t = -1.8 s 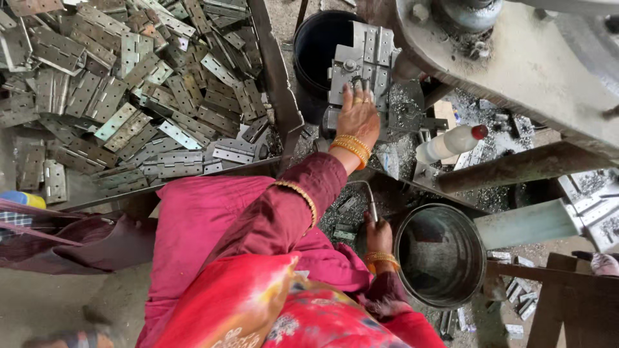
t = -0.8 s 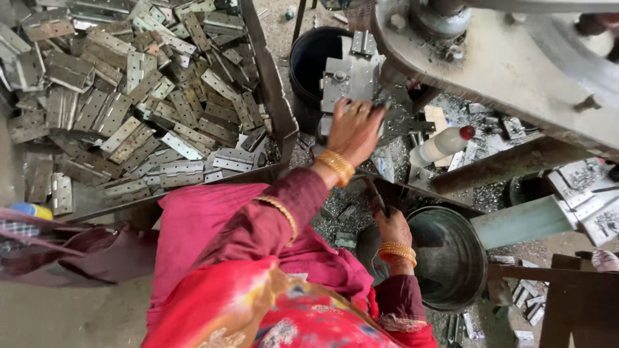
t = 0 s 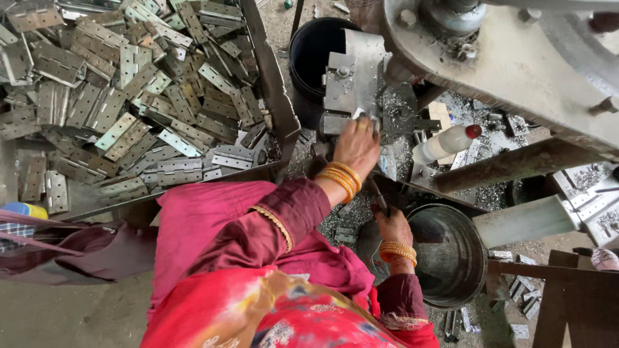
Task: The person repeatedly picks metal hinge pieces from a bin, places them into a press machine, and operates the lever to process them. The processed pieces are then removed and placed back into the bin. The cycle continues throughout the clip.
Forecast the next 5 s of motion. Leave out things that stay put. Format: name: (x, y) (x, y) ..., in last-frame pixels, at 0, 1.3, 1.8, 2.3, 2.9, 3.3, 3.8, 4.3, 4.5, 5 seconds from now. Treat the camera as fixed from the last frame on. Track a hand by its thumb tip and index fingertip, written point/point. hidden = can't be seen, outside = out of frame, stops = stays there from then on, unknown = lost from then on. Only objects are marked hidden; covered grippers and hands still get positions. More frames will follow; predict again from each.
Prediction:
silver steel hinge: (366, 118) (364, 102) (367, 98) (369, 84) (370, 76) (365, 70) stops
silver steel hinge: (232, 158) (232, 158) (232, 158) (232, 158) (232, 158) (232, 158) (237, 160) (230, 135) (332, 97) (365, 106)
left hand: (368, 141)/(368, 127) (365, 137)/(358, 136) (364, 129)/(361, 123) (366, 120)/(357, 117) (373, 113)/(364, 108) (269, 142)/(271, 130) (240, 152)/(243, 137) (242, 138)/(237, 122) (317, 122)/(316, 111) (367, 135)/(362, 128)
right hand: (376, 209)/(384, 208) (376, 212)/(381, 217) (373, 210)/(381, 220) (377, 210)/(387, 220) (373, 210)/(379, 222) (381, 208)/(386, 219) (382, 215)/(386, 227) (371, 212)/(379, 221) (365, 212)/(372, 220) (379, 206)/(390, 210)

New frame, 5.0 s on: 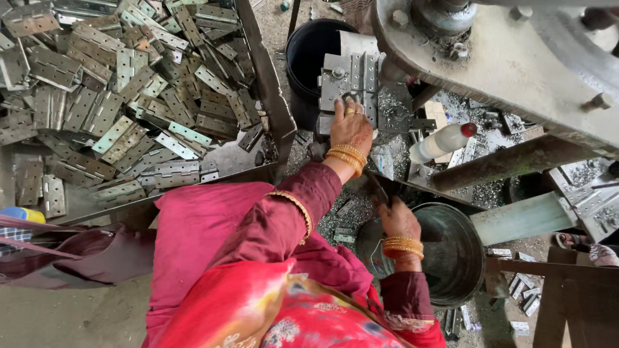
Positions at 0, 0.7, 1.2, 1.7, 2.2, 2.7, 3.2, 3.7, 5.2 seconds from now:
bent metal press lever: (378, 189) (367, 197) (375, 196) (376, 196) (374, 195) (373, 193) (367, 202) (370, 199) (375, 187)
silver steel hinge: (362, 106) (363, 106) (363, 95) (366, 82) hidden hidden hidden hidden hidden
silver steel hinge: hidden hidden hidden hidden (365, 121) (362, 114) (365, 111) (361, 101) (362, 79)
left hand: (364, 135)/(359, 128) (365, 133)/(356, 128) (361, 128)/(352, 126) (362, 115)/(355, 109) (357, 138)/(364, 123) (362, 137)/(357, 131) (363, 135)/(354, 134) (372, 121)/(363, 114) (352, 123)/(351, 106)
right hand: (378, 206)/(388, 210) (370, 212)/(375, 215) (372, 211)/(378, 213) (372, 214)/(377, 218) (374, 209)/(381, 211) (376, 209)/(384, 204) (368, 209)/(375, 211) (372, 210)/(379, 220) (374, 213)/(380, 226)

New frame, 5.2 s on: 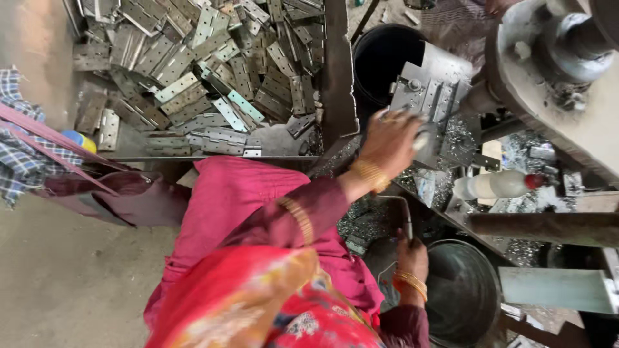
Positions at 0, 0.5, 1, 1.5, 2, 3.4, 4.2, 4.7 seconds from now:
bent metal press lever: (405, 208) (404, 215) (400, 210) (438, 200) (438, 200) (402, 216) (406, 217) (399, 216)
dark steel hinge: (301, 126) (300, 124) (296, 129) (338, 164) (413, 135) (425, 117) (425, 107) (430, 95)
left hand: (405, 138)/(409, 120) (293, 128)/(292, 120) (294, 139)/(287, 125) (328, 169)/(331, 161) (394, 147)/(394, 137) (413, 144)/(414, 132) (412, 138)/(406, 133) (413, 129)/(417, 117)
right hand: (394, 231)/(396, 246) (400, 242)/(403, 252) (392, 233)/(400, 242) (331, 188)/(346, 165) (426, 195)/(450, 181) (394, 229)/(397, 237) stops

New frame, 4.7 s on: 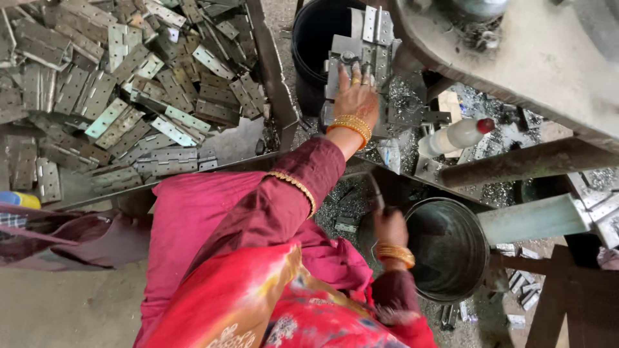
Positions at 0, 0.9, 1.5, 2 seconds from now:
grey steel hinge: hidden (376, 90) (370, 106) (371, 99)
left hand: (368, 100)/(370, 87) (373, 121)/(372, 110) (374, 128)/(369, 112) (374, 121)/(366, 115)
right hand: (376, 206)/(382, 210) (403, 184)/(420, 181) (386, 188)/(400, 187) (378, 195)/(379, 213)

